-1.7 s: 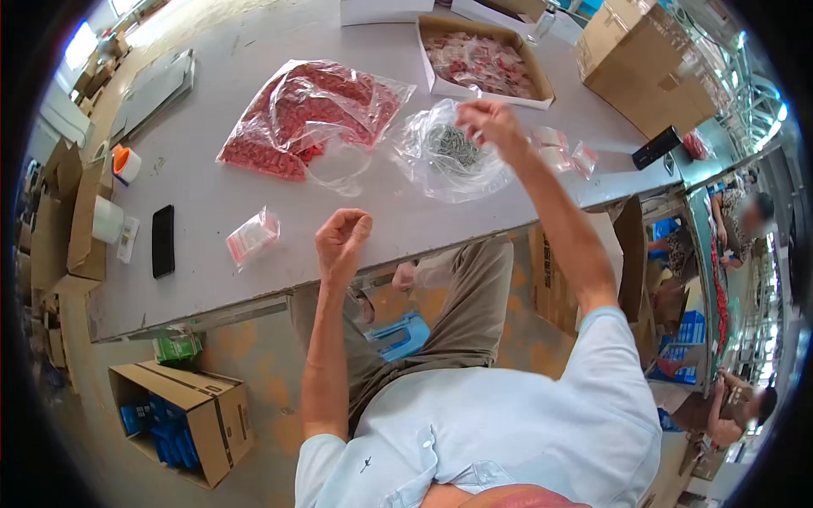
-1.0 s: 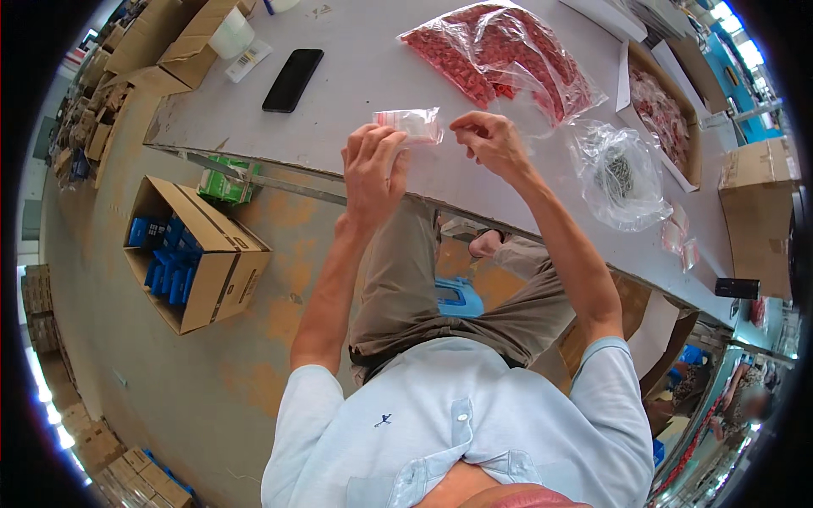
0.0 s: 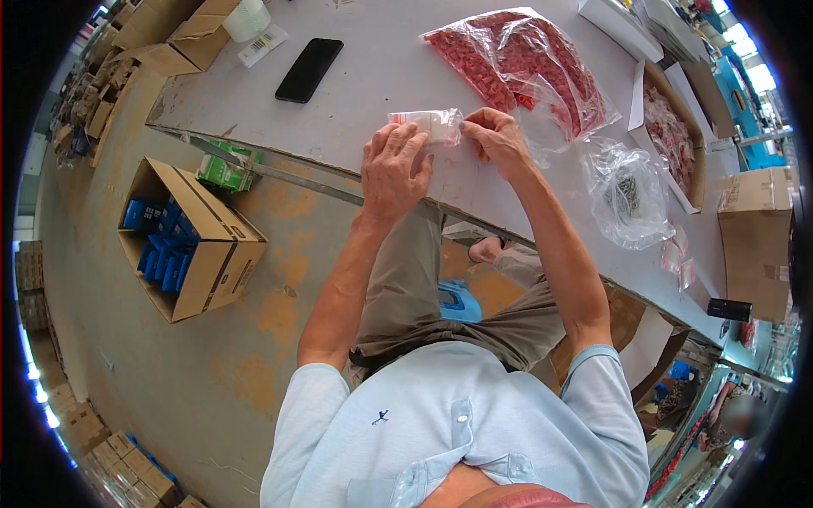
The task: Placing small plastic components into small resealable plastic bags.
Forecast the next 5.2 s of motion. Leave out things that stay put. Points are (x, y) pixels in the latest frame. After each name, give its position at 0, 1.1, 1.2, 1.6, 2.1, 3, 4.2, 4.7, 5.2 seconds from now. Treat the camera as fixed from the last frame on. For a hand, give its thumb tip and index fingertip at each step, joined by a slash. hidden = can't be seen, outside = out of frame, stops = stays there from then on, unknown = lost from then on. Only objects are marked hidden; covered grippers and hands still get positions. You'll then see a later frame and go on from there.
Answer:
small clear zip bag: hidden (530, 177) (533, 181) (536, 185) (535, 182) (533, 193) (550, 202) (557, 217) (556, 217)
left hand: (425, 158)/(423, 135) (515, 177)/(515, 179) (517, 181)/(516, 182) (529, 191)/(520, 192) (535, 201)/(528, 197) (523, 197)/(522, 193) (545, 201)/(537, 206) (548, 219)/(546, 220) (549, 218)/(546, 216)
right hand: (461, 127)/(461, 126) (550, 186)/(553, 183) (550, 189)/(553, 186) (534, 195)/(537, 194) (544, 195)/(535, 193) (541, 199)/(539, 195) (554, 213)/(552, 213) (563, 226)/(555, 226) (559, 221)/(552, 230)

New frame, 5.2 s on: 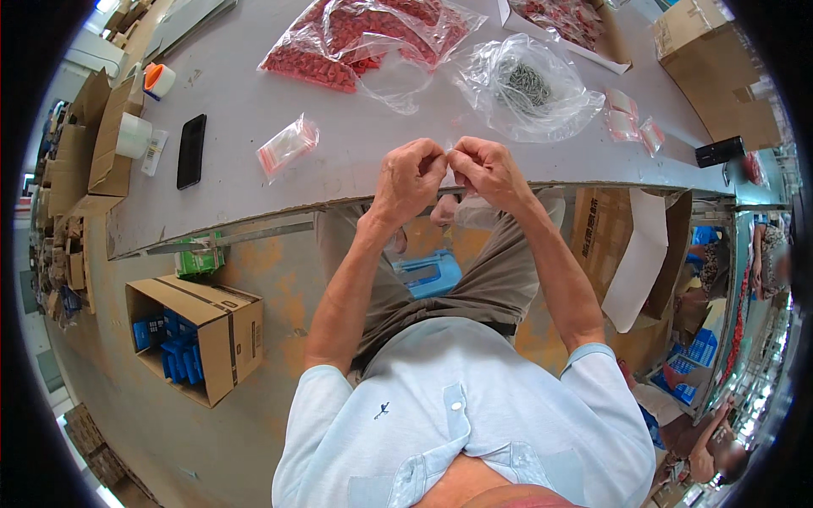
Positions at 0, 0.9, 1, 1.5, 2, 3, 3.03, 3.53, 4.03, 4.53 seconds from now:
small clear zip bag: (448, 152) (447, 144) (452, 147) (451, 151) (456, 139) (443, 137) (440, 137) (441, 125) stops
small metal screw: hidden hidden hidden hidden hidden hidden hidden hidden (536, 80) (479, 119)
left hand: (441, 158)/(440, 157) (447, 155)/(443, 160) (447, 159)/(443, 163) (435, 148)/(432, 148) (447, 148)/(447, 147) (430, 147)/(432, 145) (428, 146)/(429, 144) (426, 134)/(426, 135) stops
right hand: (452, 155)/(453, 167) (454, 148)/(455, 166) (456, 152)/(457, 167) (455, 166)/(458, 170) (464, 146)/(460, 157) (462, 155)/(460, 152) (476, 138)/(474, 135) (519, 96)/(513, 87) (541, 80)/(535, 79) (485, 121)/(481, 116)

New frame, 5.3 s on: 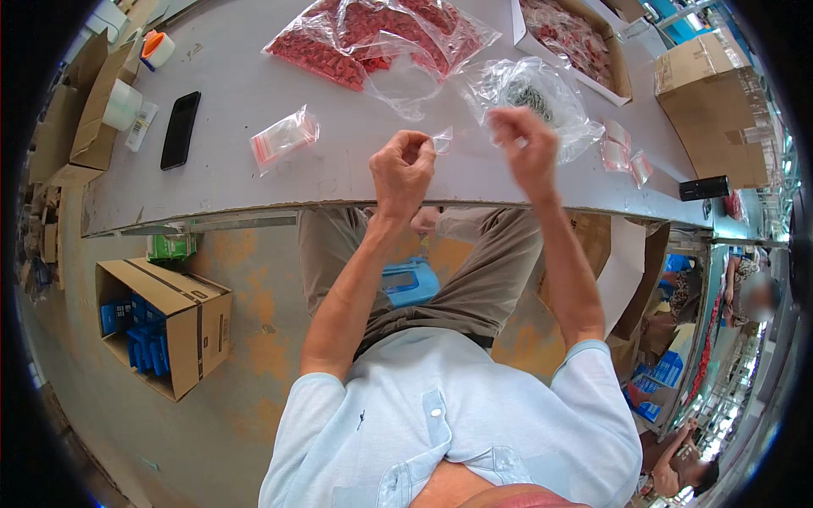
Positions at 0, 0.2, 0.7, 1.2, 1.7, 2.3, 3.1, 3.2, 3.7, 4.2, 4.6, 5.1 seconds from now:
small clear zip bag: (441, 141) (436, 140) (435, 142) (439, 140) (441, 138) (441, 141) (410, 139) (409, 139) (407, 135) (408, 134) (410, 131) (403, 133)
small metal screw: hidden hidden hidden hidden (485, 149) (445, 146) hidden hidden hidden hidden hidden hidden
left hand: (425, 142)/(426, 142) (424, 141)/(426, 141) (422, 143)/(423, 145) (425, 144)/(426, 144) (426, 145)/(426, 142) (433, 151)/(430, 145) (400, 141)/(397, 139) (399, 140)/(398, 138) (397, 138)/(394, 136) (397, 137)/(394, 134) (403, 143)/(402, 137) (392, 136)/(390, 134)
right hand: (490, 123)/(488, 110) (534, 104)/(532, 98) (536, 113)/(534, 107) (525, 117)/(522, 112) (489, 147)/(488, 150) (452, 146)/(455, 160) (380, 73)/(373, 60) (374, 68)/(369, 56) (397, 79)/(395, 70) (412, 142)/(417, 131) (410, 144)/(418, 137) (396, 85)/(397, 75)

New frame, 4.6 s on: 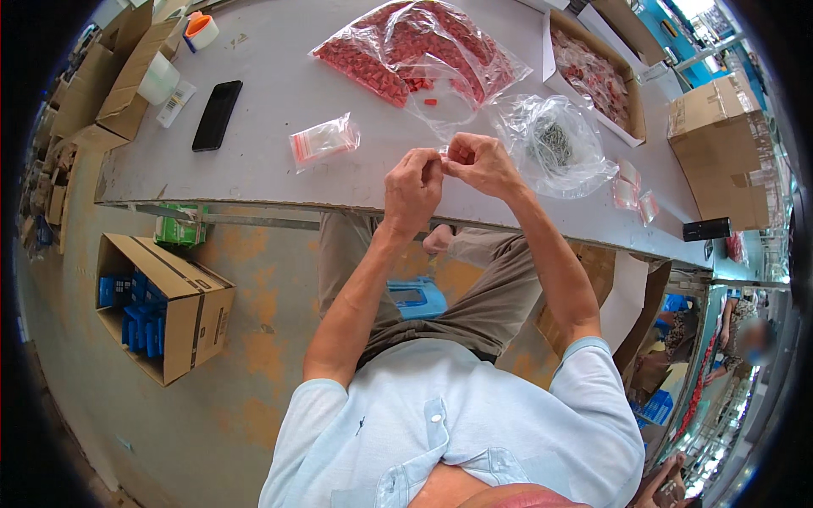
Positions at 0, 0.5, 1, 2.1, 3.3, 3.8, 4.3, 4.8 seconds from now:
small clear zip bag: (445, 152) (439, 153) (439, 152) (445, 168) (448, 174) (447, 175) (442, 161) (443, 177)
small red plastic piece: (440, 156) (435, 155) (436, 155) (444, 172) (443, 184) stops
small red plastic piece: (431, 102) (430, 101) (447, 161) (450, 176) (450, 177) stops
right hand: (443, 164)/(450, 159) (434, 107)/(436, 98) (449, 162)/(448, 141) (457, 168)/(456, 160) (464, 158)/(459, 161) (458, 163)/(453, 165) stops

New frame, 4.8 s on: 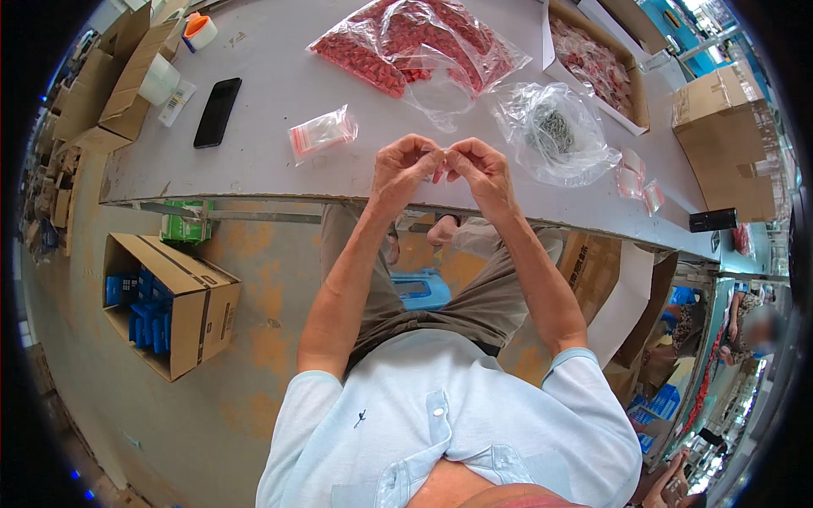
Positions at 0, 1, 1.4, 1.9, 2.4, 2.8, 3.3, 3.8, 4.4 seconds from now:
small clear zip bag: (440, 168) (437, 169) (440, 167) (443, 184) (568, 107) hidden hidden hidden hidden
small red plastic piece: (440, 170) (442, 171) (442, 166) (446, 186) hidden hidden hidden hidden hidden
left hand: (438, 154)/(438, 154) (429, 152)/(431, 150) (431, 155)/(433, 157) (430, 164)/(431, 161) outside outside (382, 254)/(377, 227) (335, 166)/(325, 152) (336, 170)/(327, 154)
right hand: (450, 153)/(445, 155) (451, 160)/(449, 159) (450, 158)/(448, 159) (447, 176)/(445, 174) (577, 114)/(570, 108) (486, 153)/(479, 149) (380, 133)/(373, 129) (347, 128)/(357, 131) (358, 128)/(356, 131)

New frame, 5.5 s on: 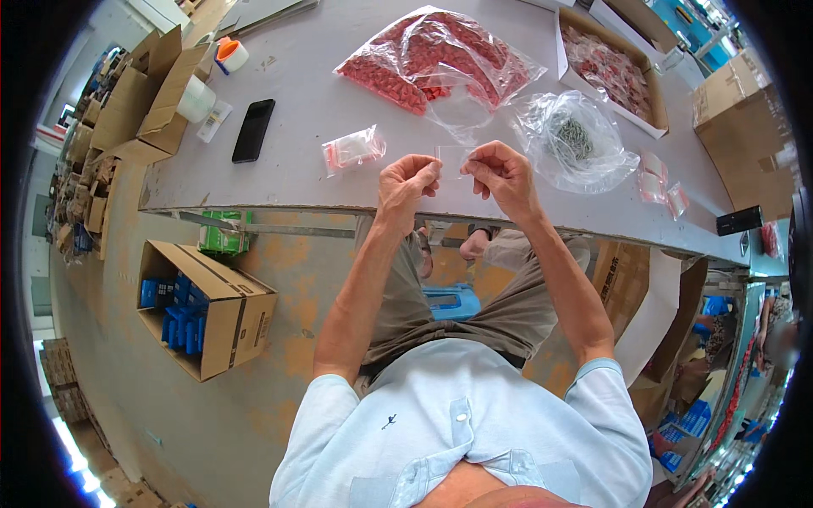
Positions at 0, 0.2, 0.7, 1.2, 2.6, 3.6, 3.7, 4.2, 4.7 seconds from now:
small clear zip bag: (451, 161) (460, 162) (461, 159) (461, 161) (475, 170) (474, 183) (475, 185) (476, 171) (476, 173)
left hand: (435, 163)/(438, 163) (443, 167)/(442, 170) (459, 171)/(452, 174) (464, 175)/(459, 176) (466, 181)/(462, 181) stops
right hand: (471, 164)/(471, 160) (480, 163)/(482, 155) (457, 171)/(463, 169) (469, 167)/(463, 171) (476, 183)/(475, 179) (480, 187)/(483, 186) (481, 189)/(484, 189) (478, 182)/(478, 194) (482, 181)/(483, 189)

